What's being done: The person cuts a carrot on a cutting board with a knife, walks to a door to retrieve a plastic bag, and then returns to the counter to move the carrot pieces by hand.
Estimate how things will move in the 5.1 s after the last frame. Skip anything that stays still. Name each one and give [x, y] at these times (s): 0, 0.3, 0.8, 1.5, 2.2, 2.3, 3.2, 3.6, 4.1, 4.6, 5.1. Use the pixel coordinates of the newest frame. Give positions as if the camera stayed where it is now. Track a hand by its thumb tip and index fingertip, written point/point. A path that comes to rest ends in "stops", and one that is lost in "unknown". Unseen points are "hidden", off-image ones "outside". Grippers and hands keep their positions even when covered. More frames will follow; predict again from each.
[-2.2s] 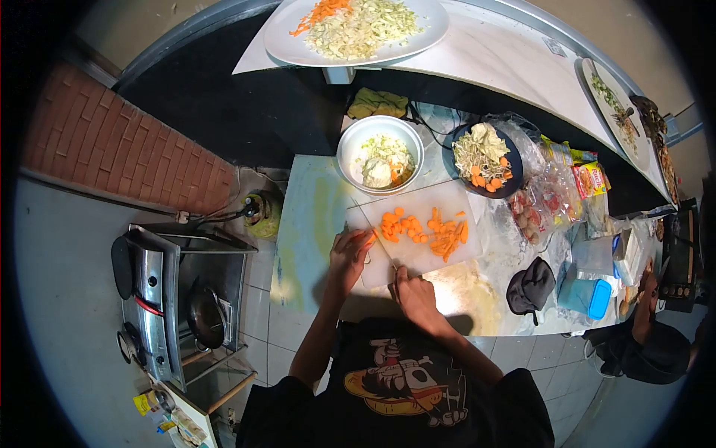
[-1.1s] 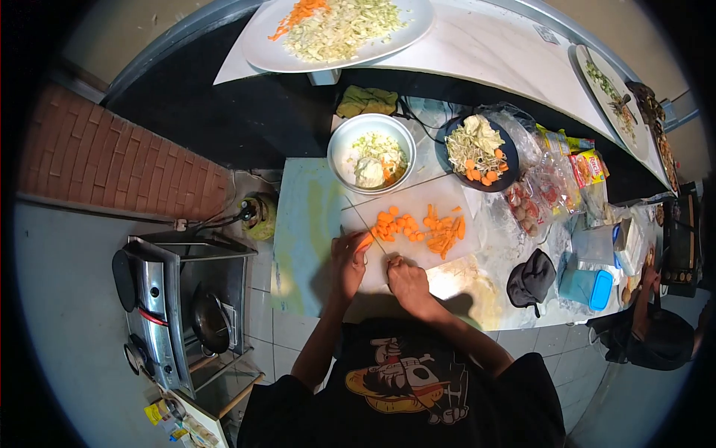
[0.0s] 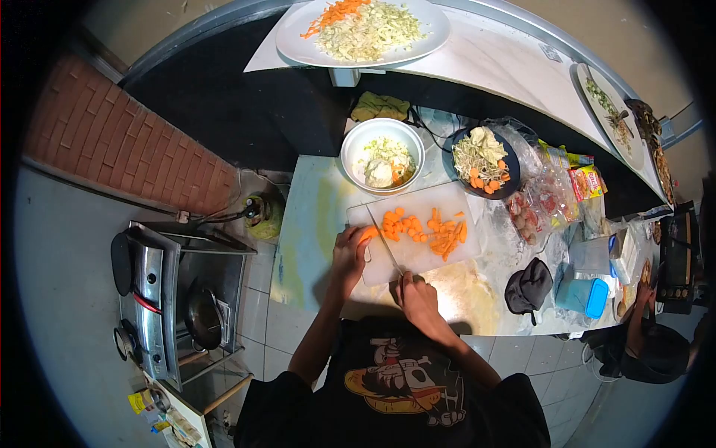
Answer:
peeled carrot: [367, 234] [370, 231] [351, 227] [369, 232] [371, 231] [372, 231] [368, 232] [367, 235] [363, 235] [354, 232] [365, 234]
left hand: [366, 237]/[367, 224] [370, 234]/[371, 222] [348, 230]/[343, 218] [366, 237]/[370, 225] [366, 236]/[370, 224] [366, 236]/[370, 224] [362, 238]/[369, 223] [362, 236]/[367, 222] [363, 236]/[367, 223] [354, 232]/[352, 221] [367, 234]/[364, 221]
right hand: [397, 283]/[406, 275] [403, 280]/[410, 269] [398, 289]/[406, 280] [396, 279]/[406, 269] [394, 279]/[402, 273] [393, 279]/[403, 273] [398, 268]/[400, 263] [395, 265]/[399, 259] [397, 277]/[406, 265] [395, 282]/[403, 275] [396, 272]/[403, 269]

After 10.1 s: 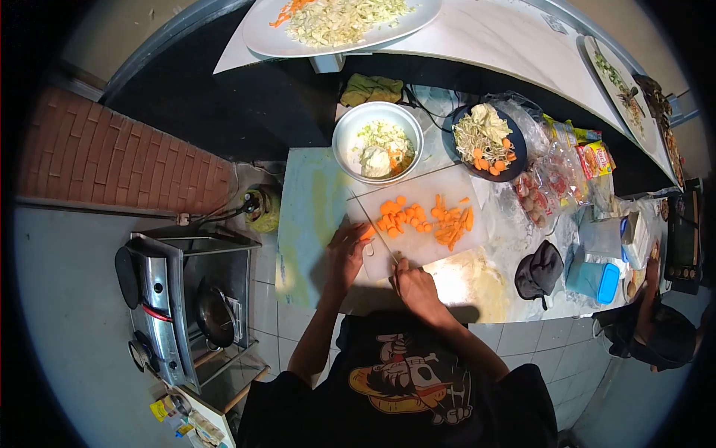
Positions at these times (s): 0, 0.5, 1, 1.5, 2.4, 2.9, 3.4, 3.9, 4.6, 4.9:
left hand: [366, 236]/[367, 223] [365, 233]/[366, 220] [364, 228]/[364, 216] [376, 249]/[374, 235] [373, 242]/[374, 229] stops
right hand: [396, 267]/[404, 267] [398, 262]/[400, 255] [394, 254]/[395, 250] [403, 274]/[409, 266] [405, 275]/[404, 268] [398, 261]/[401, 257] [404, 267]/[410, 263] [399, 277]/[407, 264] stops

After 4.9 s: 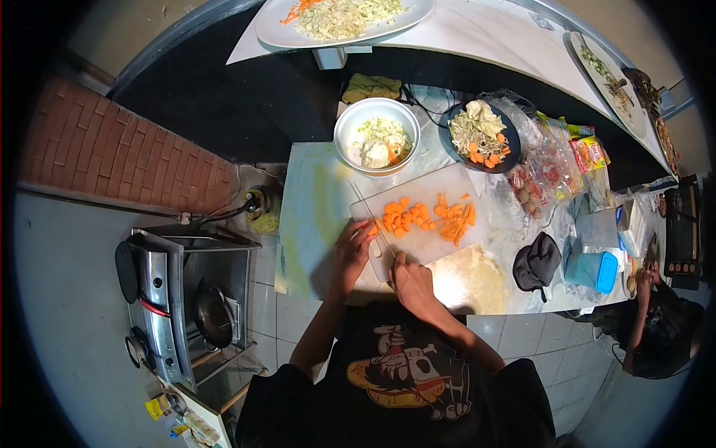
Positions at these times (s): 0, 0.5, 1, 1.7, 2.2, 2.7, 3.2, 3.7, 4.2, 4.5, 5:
kitchen knife: [376, 223] [378, 222] [377, 220] [371, 211] [371, 210] [370, 211] [376, 220] [388, 236] [388, 233] [388, 232] [380, 224]
right hand: [392, 267]/[402, 252] [393, 265]/[403, 251] [399, 262]/[404, 253] [399, 249]/[397, 248] [397, 250]/[395, 249] [395, 250]/[395, 248] [400, 256]/[403, 252] [408, 268]/[416, 265] [409, 272]/[417, 260] [408, 271]/[414, 256] [399, 269]/[408, 254]

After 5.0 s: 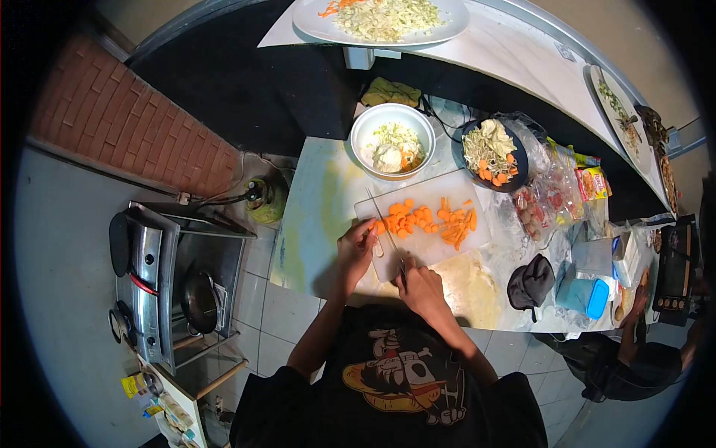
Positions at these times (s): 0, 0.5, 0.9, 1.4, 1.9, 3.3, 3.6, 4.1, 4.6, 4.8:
kitchen knife: [386, 227] [385, 224] [379, 223] [380, 220] [382, 221] [375, 215] [377, 215] [379, 220] [380, 223] [382, 229]
right hand: [399, 274]/[409, 260] [399, 269]/[409, 261] [393, 267]/[404, 263] [394, 267]/[404, 263] [395, 265]/[405, 262] [395, 261]/[397, 260] [395, 261]/[396, 260] [394, 266]/[398, 263] stops

